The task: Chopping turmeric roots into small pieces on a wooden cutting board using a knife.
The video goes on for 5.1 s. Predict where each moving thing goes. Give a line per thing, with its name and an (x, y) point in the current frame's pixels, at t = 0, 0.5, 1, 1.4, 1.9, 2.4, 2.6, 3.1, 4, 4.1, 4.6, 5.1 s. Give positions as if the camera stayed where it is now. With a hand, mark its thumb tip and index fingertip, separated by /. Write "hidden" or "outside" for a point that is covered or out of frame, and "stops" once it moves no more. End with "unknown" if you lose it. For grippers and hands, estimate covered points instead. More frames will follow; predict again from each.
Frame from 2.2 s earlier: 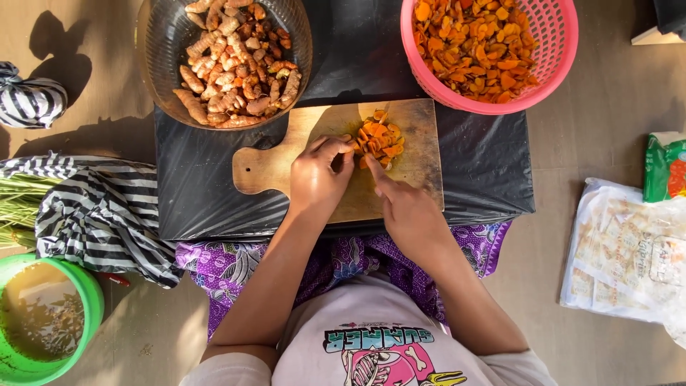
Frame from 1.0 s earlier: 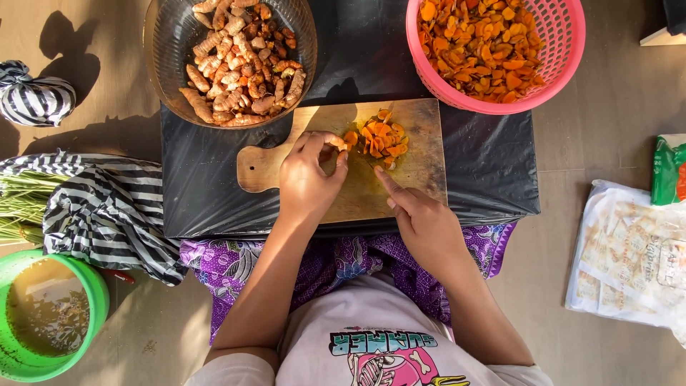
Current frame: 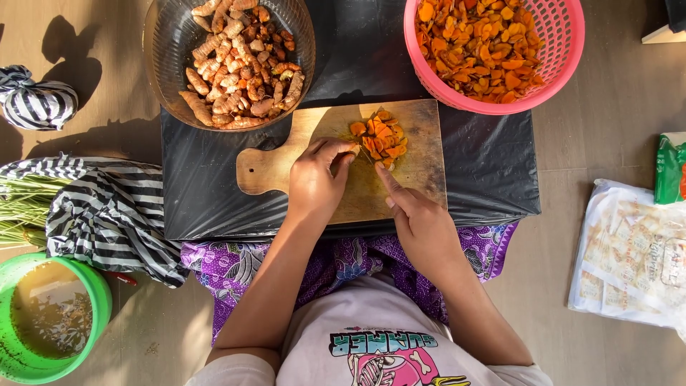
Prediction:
right hand: (395, 201)/(380, 167) (395, 206)/(378, 169) (388, 202)/(373, 168) (400, 210)/(383, 177) (397, 197)/(382, 163) (396, 205)/(381, 171) (393, 208)/(377, 172) (387, 189)/(370, 158) (395, 210)/(378, 173) (392, 212)/(377, 174) (389, 206)/(374, 168) (387, 196)/(370, 163)

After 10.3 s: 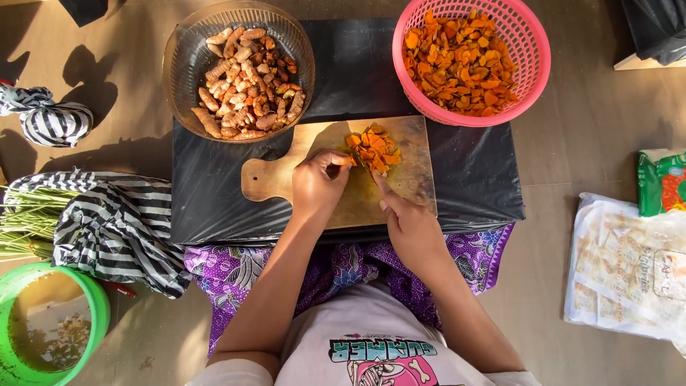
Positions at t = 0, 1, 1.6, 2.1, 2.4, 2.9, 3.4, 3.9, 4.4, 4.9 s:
small kitchen knife: (370, 168) (358, 164) (367, 171) (358, 165) (356, 161) (359, 169) (354, 164) (364, 172) (371, 161) (367, 159)
left hand: (344, 166)/(345, 163) (344, 164)/(346, 162) (342, 163)/(341, 161) (342, 161)/(343, 159) (346, 163)/(343, 159) (344, 163)/(342, 164) (344, 164)/(342, 164) (345, 160)/(341, 157) (360, 170)/(349, 161) (356, 168)/(348, 163)
right hand: (391, 207)/(376, 174) (375, 205)/(362, 173) (390, 207)/(375, 176) (380, 198)/(364, 168) (374, 195)/(359, 164) (381, 204)/(366, 172) (370, 200)/(356, 170) (385, 206)/(370, 178) (390, 196)/(376, 167) (385, 196)/(372, 166)

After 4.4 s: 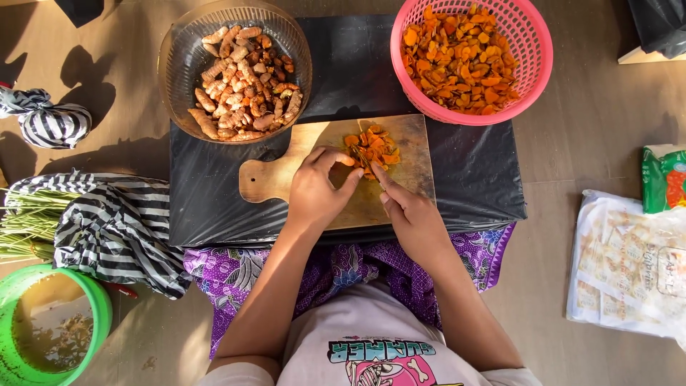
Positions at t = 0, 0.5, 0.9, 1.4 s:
small kitchen knife: (371, 162) (367, 160) (374, 183) (350, 183)
left hand: (361, 170)/(349, 162) (356, 168)/(348, 163) (340, 160)/(348, 145) (328, 170)/(343, 151)
right hand: (391, 197)/(377, 168) (386, 198)/(372, 167) (381, 199)/(385, 158) (370, 210)/(357, 181)

